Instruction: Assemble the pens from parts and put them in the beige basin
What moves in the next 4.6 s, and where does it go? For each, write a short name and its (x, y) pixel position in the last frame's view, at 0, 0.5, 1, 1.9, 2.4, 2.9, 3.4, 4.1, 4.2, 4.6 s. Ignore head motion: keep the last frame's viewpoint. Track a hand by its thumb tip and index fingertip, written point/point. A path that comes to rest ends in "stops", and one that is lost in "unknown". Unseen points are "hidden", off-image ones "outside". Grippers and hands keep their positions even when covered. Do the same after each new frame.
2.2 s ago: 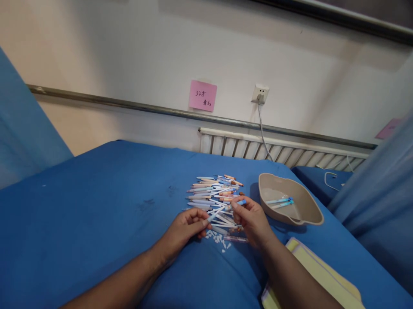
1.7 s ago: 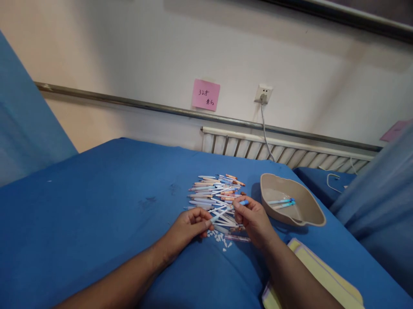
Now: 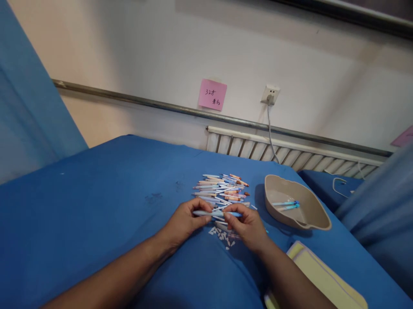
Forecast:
light blue pen: (216, 214) (216, 214) (198, 218) (213, 232) (216, 217) (210, 205) (198, 201) (212, 223) (211, 222) (215, 224)
teal pen clicker cap: hidden hidden hidden hidden hidden hidden hidden (234, 214) (239, 210) (244, 220)
left hand: (217, 219)/(211, 211) (217, 219)/(213, 209) (173, 224)/(176, 221) (214, 223)/(218, 226) (222, 223)/(219, 228) (216, 210)/(212, 216) (211, 206)/(206, 211) (212, 228)/(212, 229) (211, 226)/(211, 229) (209, 228)/(211, 228)
right hand: (224, 215)/(224, 215) (226, 213)/(227, 215) (231, 209)/(231, 209) (218, 229)/(220, 228) (234, 215)/(234, 218) unknown

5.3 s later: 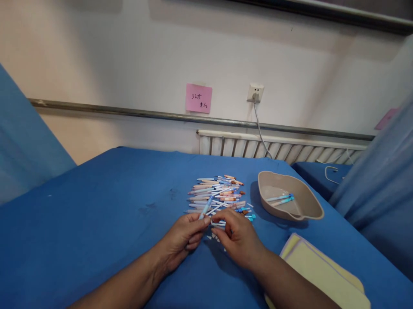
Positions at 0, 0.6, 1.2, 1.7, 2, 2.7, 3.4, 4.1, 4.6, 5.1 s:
light blue pen: (204, 212) (211, 216) (215, 220) (215, 222) (216, 223) (217, 223) (217, 223) (215, 220) stops
small white plastic pen part: (212, 222) (229, 207) (229, 210) (228, 211) (225, 213) hidden hidden hidden hidden hidden
left hand: (212, 219)/(209, 225) (213, 217)/(217, 230) (216, 225)/(217, 235) (216, 227)/(214, 239) (217, 228)/(220, 237) (218, 229)/(219, 238) (218, 227)/(219, 236) (217, 222)/(218, 233) stops
right hand: (216, 230)/(211, 223) (229, 208)/(230, 213) (232, 209)/(233, 214) (230, 211)/(231, 216) (226, 213)/(227, 218) (232, 206)/(225, 207) (231, 206)/(229, 211) (233, 212)/(235, 201) (234, 201)/(227, 200) (234, 201)/(229, 206)

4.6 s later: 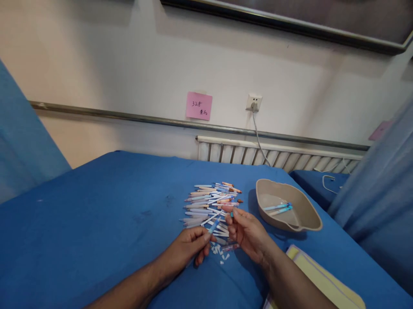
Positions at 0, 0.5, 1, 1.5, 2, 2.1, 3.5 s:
teal pen clicker cap: (232, 215) (228, 216) (227, 216) (226, 217) stops
right hand: (232, 210)/(225, 209) (232, 210)/(227, 215) (230, 213)/(227, 214) (229, 214)/(226, 213) (227, 219)/(224, 216) (226, 220)/(223, 217) (229, 215)/(225, 227)

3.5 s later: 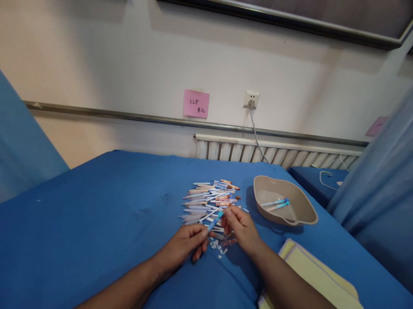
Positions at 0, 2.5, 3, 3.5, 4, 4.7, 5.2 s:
light blue pen: (212, 225) (277, 205) stops
left hand: (211, 230)/(214, 240) (263, 180)/(259, 182) (188, 205)/(186, 208) (202, 225)/(203, 230) (208, 239)/(213, 239) (205, 226)/(209, 225) (206, 232)/(208, 232)

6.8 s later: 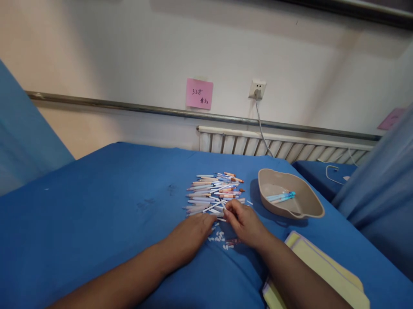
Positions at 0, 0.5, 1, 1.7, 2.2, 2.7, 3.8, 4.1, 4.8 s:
white pen refill: hidden (234, 211) (236, 201) (240, 202) (236, 203) (235, 204) (233, 209) (232, 209) (252, 193)
left hand: (214, 230)/(217, 231) (212, 229)/(217, 225) (213, 233)/(214, 235) (211, 227)/(212, 233) (210, 211)/(208, 210) (212, 214)/(210, 214) (219, 220)/(211, 219) (217, 215)/(212, 217) (217, 228)/(221, 230)
right hand: (227, 213)/(225, 215) (228, 209)/(229, 209) (234, 201)/(234, 202) (235, 200)/(236, 203) (233, 200)/(234, 205) (232, 200)/(234, 207) (220, 214)/(220, 218) (220, 214)/(221, 217) (246, 191)/(245, 195)

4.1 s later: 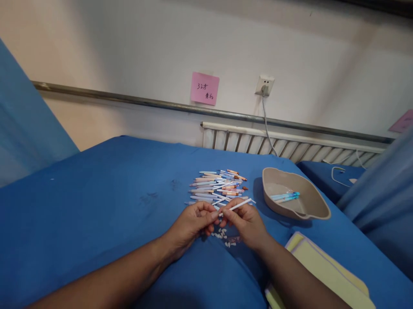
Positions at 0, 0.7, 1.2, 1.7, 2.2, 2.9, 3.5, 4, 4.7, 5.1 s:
white pen refill: (236, 207) (256, 191) (259, 190) (255, 192) (245, 197) (242, 200) (237, 203) (230, 208) (227, 210) (225, 208)
translucent grey pen barrel: hidden hidden (208, 216) (206, 216) (205, 221) (211, 217) (215, 220) (215, 226) (214, 221) (211, 215)
left hand: (220, 212)/(215, 214) (220, 225)/(223, 227) (209, 212)/(212, 213) (203, 218)/(203, 222) (205, 224)/(205, 222) (212, 221)/(215, 219) (220, 223)/(220, 223) (222, 224)/(222, 227) (221, 220)/(222, 221) (218, 212)/(216, 221)
right hand: (224, 210)/(224, 214) (250, 189)/(248, 193) (252, 187)/(251, 192) (247, 190)/(245, 194) (235, 197)/(235, 201) (231, 201)/(233, 205) (226, 208)/(228, 211) (237, 199)/(231, 200) (237, 197)/(237, 205) (237, 197)/(238, 205)

